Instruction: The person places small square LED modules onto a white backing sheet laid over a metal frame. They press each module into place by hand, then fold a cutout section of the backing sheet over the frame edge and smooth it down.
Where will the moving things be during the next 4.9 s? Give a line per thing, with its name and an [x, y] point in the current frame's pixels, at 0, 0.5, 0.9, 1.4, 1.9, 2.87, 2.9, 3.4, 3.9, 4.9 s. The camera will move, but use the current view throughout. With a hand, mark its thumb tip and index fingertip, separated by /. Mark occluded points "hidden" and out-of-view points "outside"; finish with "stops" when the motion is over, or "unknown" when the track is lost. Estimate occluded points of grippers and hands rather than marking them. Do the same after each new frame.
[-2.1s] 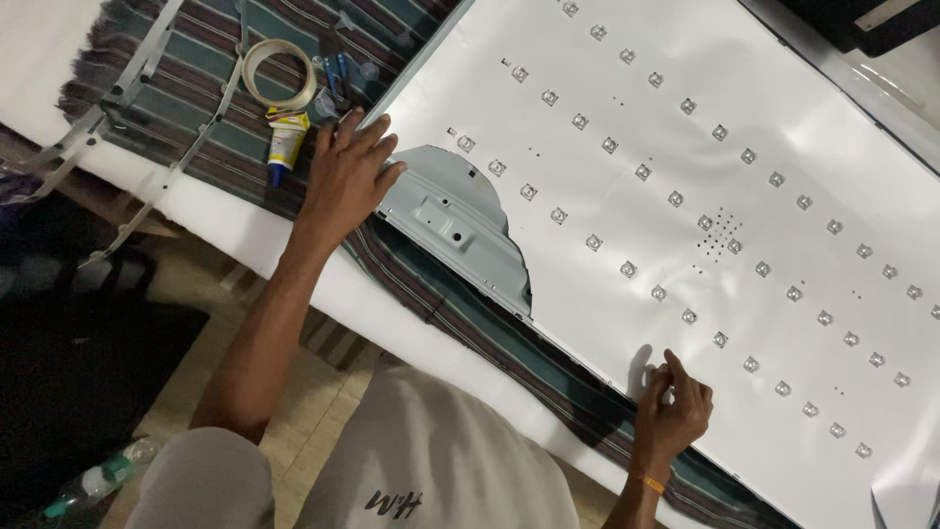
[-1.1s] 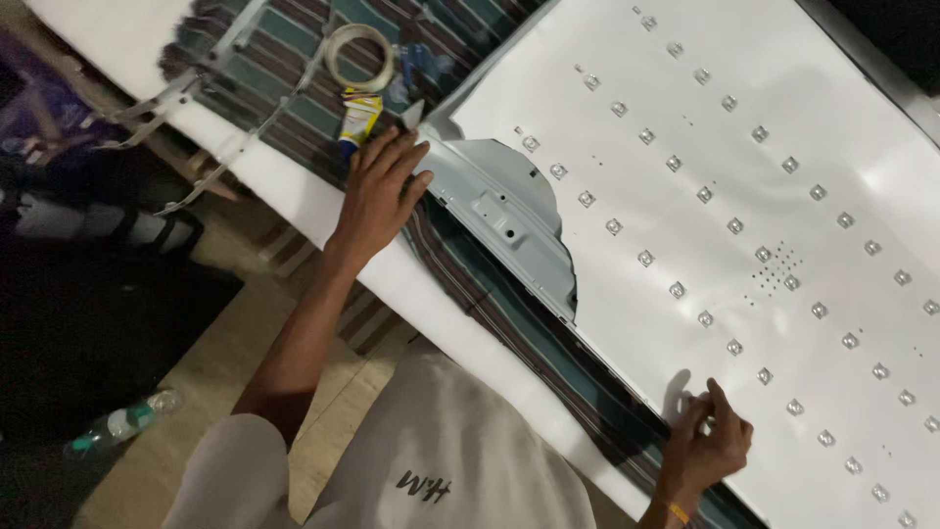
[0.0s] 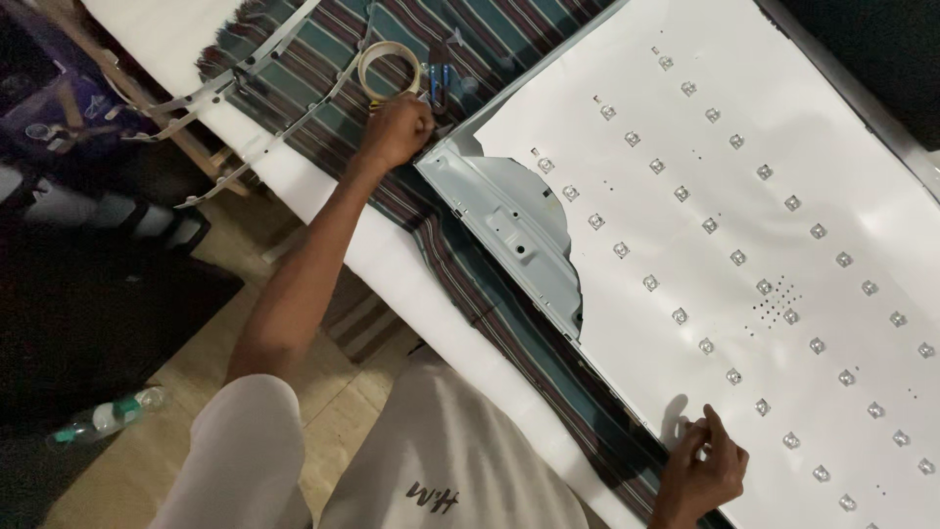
large white curved cutout of backing sheet: hidden hidden hidden outside outside outside outside outside outside [724, 456]
small white triangular scrap: [426, 101] [394, 141] [418, 167] stops
left hand: [433, 127]/[433, 122] [385, 134]/[385, 129] [425, 225]/[432, 236] [518, 300]/[525, 314] [500, 294]/[512, 309] [586, 450]/[586, 456] [585, 449]/[585, 456] [593, 481]/[593, 484] [603, 482]/[602, 487] [706, 469]/[718, 456]
right hand: [704, 425]/[708, 414] [703, 420]/[707, 412] [583, 428]/[588, 415] [599, 439]/[607, 432] outside unknown

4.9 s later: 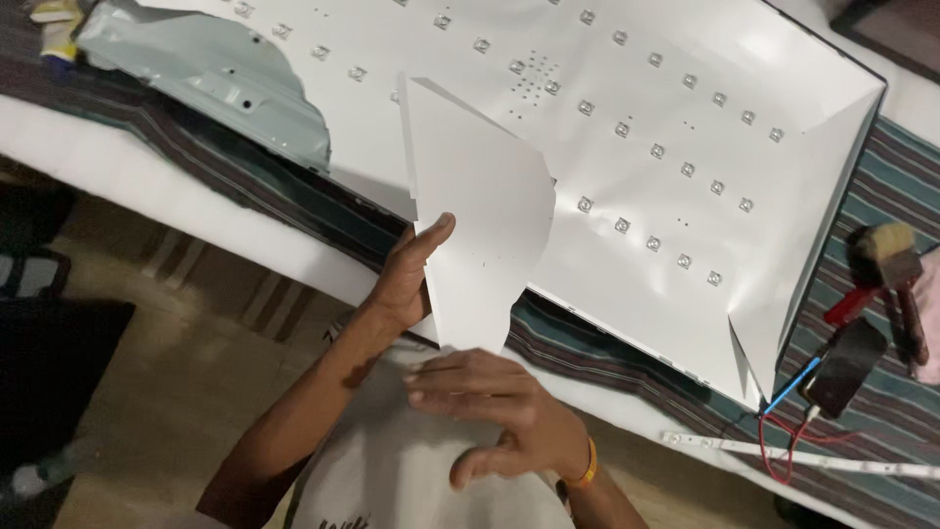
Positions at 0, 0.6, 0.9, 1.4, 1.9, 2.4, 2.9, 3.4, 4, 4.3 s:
large white curved cutout of backing sheet: [473, 206] [257, 175] [234, 199] [155, 277] [120, 347] [39, 271] outside outside [1, 42] [73, 50]
left hand: [444, 217]/[475, 211] [214, 253]/[246, 201] [174, 208]/[234, 180] [106, 305]/[144, 273] [82, 389]/[105, 356] [0, 301]/[29, 274] outside outside outside [42, 74]/[108, 85]
right hand: [473, 470]/[442, 383] [318, 290]/[295, 214] [405, 426]/[366, 438] [263, 269]/[167, 267] [146, 248]/[195, 268] [305, 56]/[307, 39] [444, 178]/[424, 214] [446, 120]/[427, 167] [286, 160]/[299, 158] [135, 197]/[128, 104]

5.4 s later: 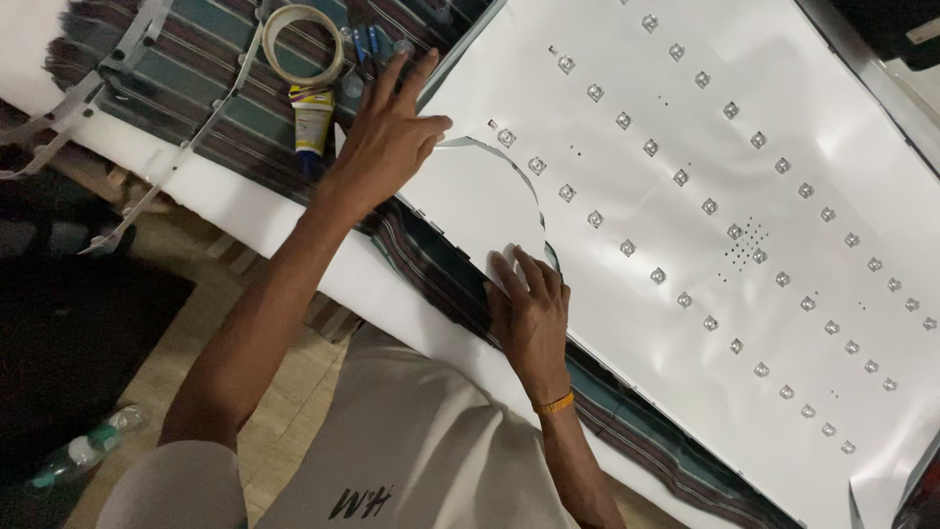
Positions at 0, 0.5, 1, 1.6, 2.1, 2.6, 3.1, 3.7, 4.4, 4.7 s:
left hand: [436, 135]/[444, 120] [405, 129]/[426, 122] [404, 106]/[431, 124] [400, 208]/[405, 218] [410, 202]/[415, 213] [422, 209]/[416, 205] [410, 202]/[418, 206] [417, 207]/[419, 202] [503, 292]/[500, 306] [507, 290]/[500, 306]
right hand: [489, 286]/[496, 257] [506, 285]/[505, 256] [495, 277]/[493, 250] [487, 279]/[505, 251] [488, 290]/[497, 265] [482, 285]/[490, 270] [436, 270]/[445, 233] [482, 263]/[484, 240] [566, 337]/[571, 320] [556, 337]/[560, 325]

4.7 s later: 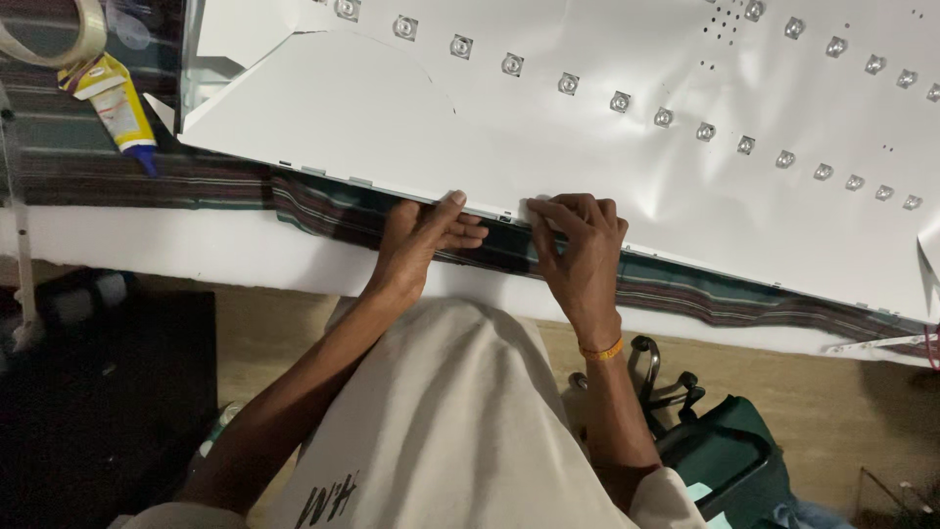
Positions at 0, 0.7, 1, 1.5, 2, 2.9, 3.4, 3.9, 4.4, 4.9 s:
left hand: [456, 193]/[464, 210] [458, 194]/[470, 210] [458, 196]/[469, 209] [460, 195]/[474, 208] [425, 212]/[419, 228] [274, 99]/[242, 77] [232, 10]/[208, 24] [237, 32]/[205, 25] [245, 35]/outside [300, 71]/[295, 38]
right hand: [535, 220]/[534, 204] [522, 212]/[532, 214] [522, 215]/[530, 220] [524, 219]/[538, 213] [463, 210]/[479, 164] [449, 159]/[474, 97] [418, 169]/[435, 84] [416, 154]/[432, 95] [410, 137]/[406, 69] [394, 136]/[395, 70]

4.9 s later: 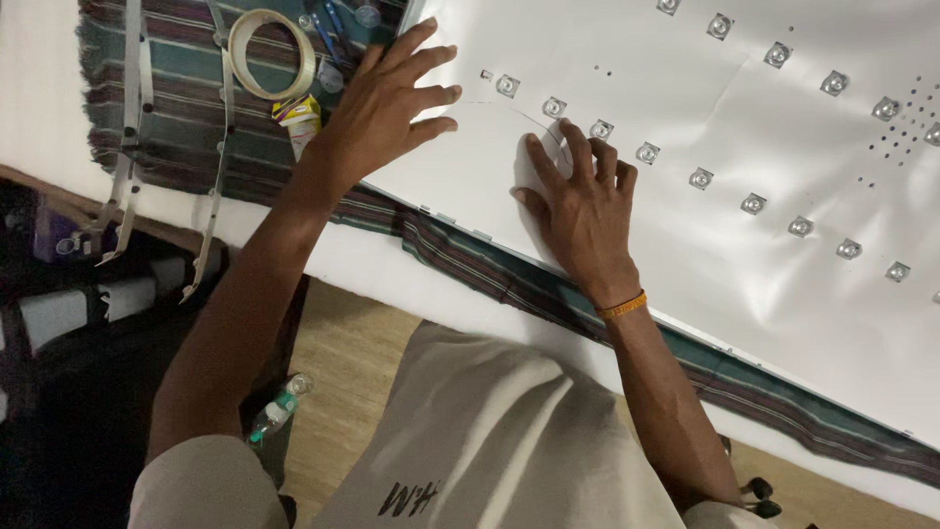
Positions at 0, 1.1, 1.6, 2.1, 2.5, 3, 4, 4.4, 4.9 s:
large white curved cutout of backing sheet: [476, 169] [471, 173] [470, 174] [471, 173] [469, 173] [474, 171] [492, 192] stops
left hand: [448, 129]/[451, 101] [446, 100]/[455, 93] [444, 101]/[456, 91] [444, 99]/[457, 92] [431, 110]/[463, 100] [430, 119]/[474, 103] [503, 159]/[470, 117] [505, 158]/[474, 106] [497, 155]/[468, 104]
right hand: [516, 198]/[532, 143] [496, 121]/[510, 102] [496, 113]/[513, 103] [500, 107]/[515, 104] [500, 108]/[513, 102] [520, 95]/[522, 91] [595, 216]/[607, 181] [549, 232]/[587, 189] [638, 287]/[647, 276]

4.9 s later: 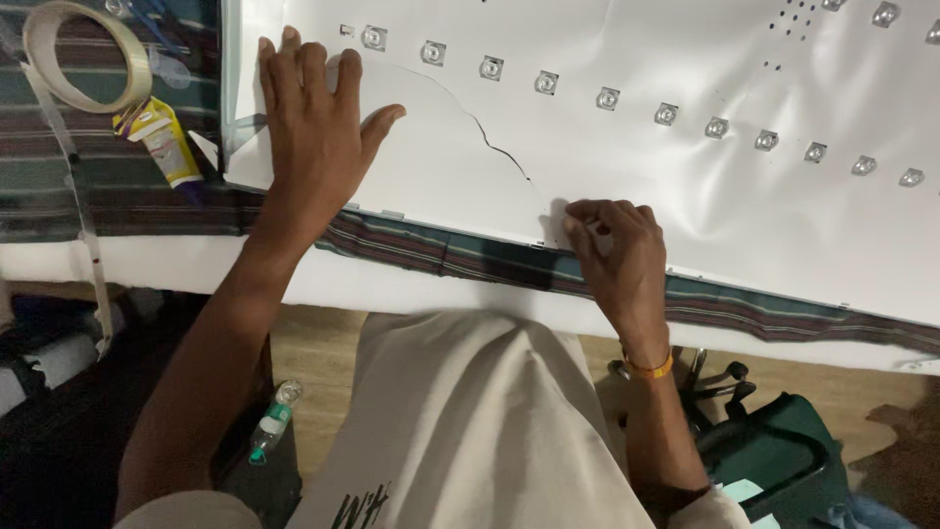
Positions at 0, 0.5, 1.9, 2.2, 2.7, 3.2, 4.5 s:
left hand: [396, 114]/[346, 63] [390, 112]/[345, 67] [384, 104]/[346, 62] [373, 104]/[344, 58] [375, 108]/[344, 59] [375, 108]/[345, 57] [337, 106]/[328, 68]
right hand: [572, 222]/[578, 208] [530, 234]/[554, 225] [542, 227]/[557, 228] [540, 224]/[556, 225] [489, 182]/[513, 142] [487, 160]/[511, 155] [496, 154]/[513, 153]

